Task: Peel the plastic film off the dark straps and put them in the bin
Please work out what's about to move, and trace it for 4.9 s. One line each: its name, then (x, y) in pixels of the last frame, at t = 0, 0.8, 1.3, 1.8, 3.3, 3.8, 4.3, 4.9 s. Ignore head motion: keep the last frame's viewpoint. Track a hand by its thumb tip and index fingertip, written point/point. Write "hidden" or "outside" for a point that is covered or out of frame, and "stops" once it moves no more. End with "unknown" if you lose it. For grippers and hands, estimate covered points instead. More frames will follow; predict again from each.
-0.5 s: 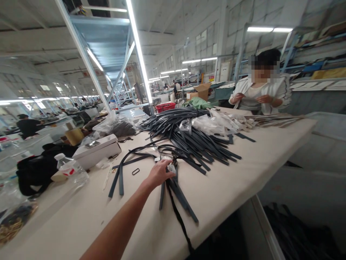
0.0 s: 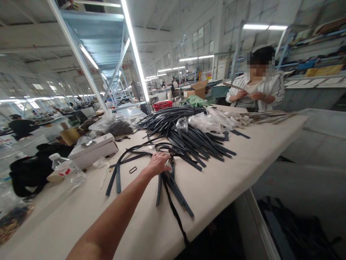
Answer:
dark strap: hidden (226, 200) (192, 213) (199, 206) (264, 229) outside outside outside
clear plastic sleeve: (168, 166) (200, 229) (193, 236) (200, 245) (206, 226) (209, 237) (215, 244) outside
left hand: (169, 166)/(170, 160) (181, 209)/(187, 213) (170, 186)/(171, 180) outside (216, 259)/outside (215, 235)/(214, 237) (217, 239)/(216, 244) outside

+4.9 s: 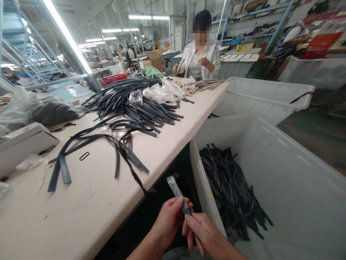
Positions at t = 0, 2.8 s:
dark strap: (185, 207) (195, 224)
clear plastic sleeve: (174, 186) (183, 195)
left hand: (181, 194)/(186, 199) (188, 190)/(194, 193)
right hand: (186, 214)/(184, 236) (282, 232)/(274, 242)

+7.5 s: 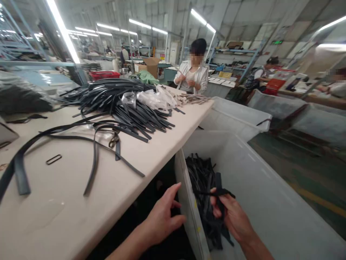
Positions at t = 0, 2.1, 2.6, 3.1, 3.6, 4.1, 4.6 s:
dark strap: (219, 185) hidden hidden (147, 216) (104, 223) (114, 200) (124, 184)
clear plastic sleeve: (81, 131) (82, 128) (94, 122) (98, 191) (83, 211) (103, 235) (122, 229)
left hand: (182, 222)/(181, 186) (104, 137)/(104, 136) (95, 117)/(97, 120) (94, 202)/(102, 202) (85, 189)/(91, 187) (120, 216)/(117, 216) (139, 249)/(134, 246)

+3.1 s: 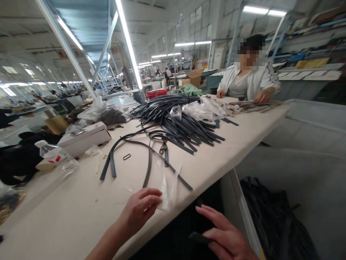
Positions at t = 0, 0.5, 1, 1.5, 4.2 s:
dark strap: (199, 238) (163, 224) (171, 206) (177, 193) outside
clear plastic sleeve: (164, 194) (156, 207) (168, 235) (180, 238) (200, 257)
left hand: (155, 201)/(161, 204) (151, 187)/(155, 187) (176, 224)/(171, 222) outside outside
right hand: (203, 239)/(194, 241) (169, 225)/(166, 230) (174, 216)/(172, 224) (182, 201)/(179, 207) outside/(218, 257)

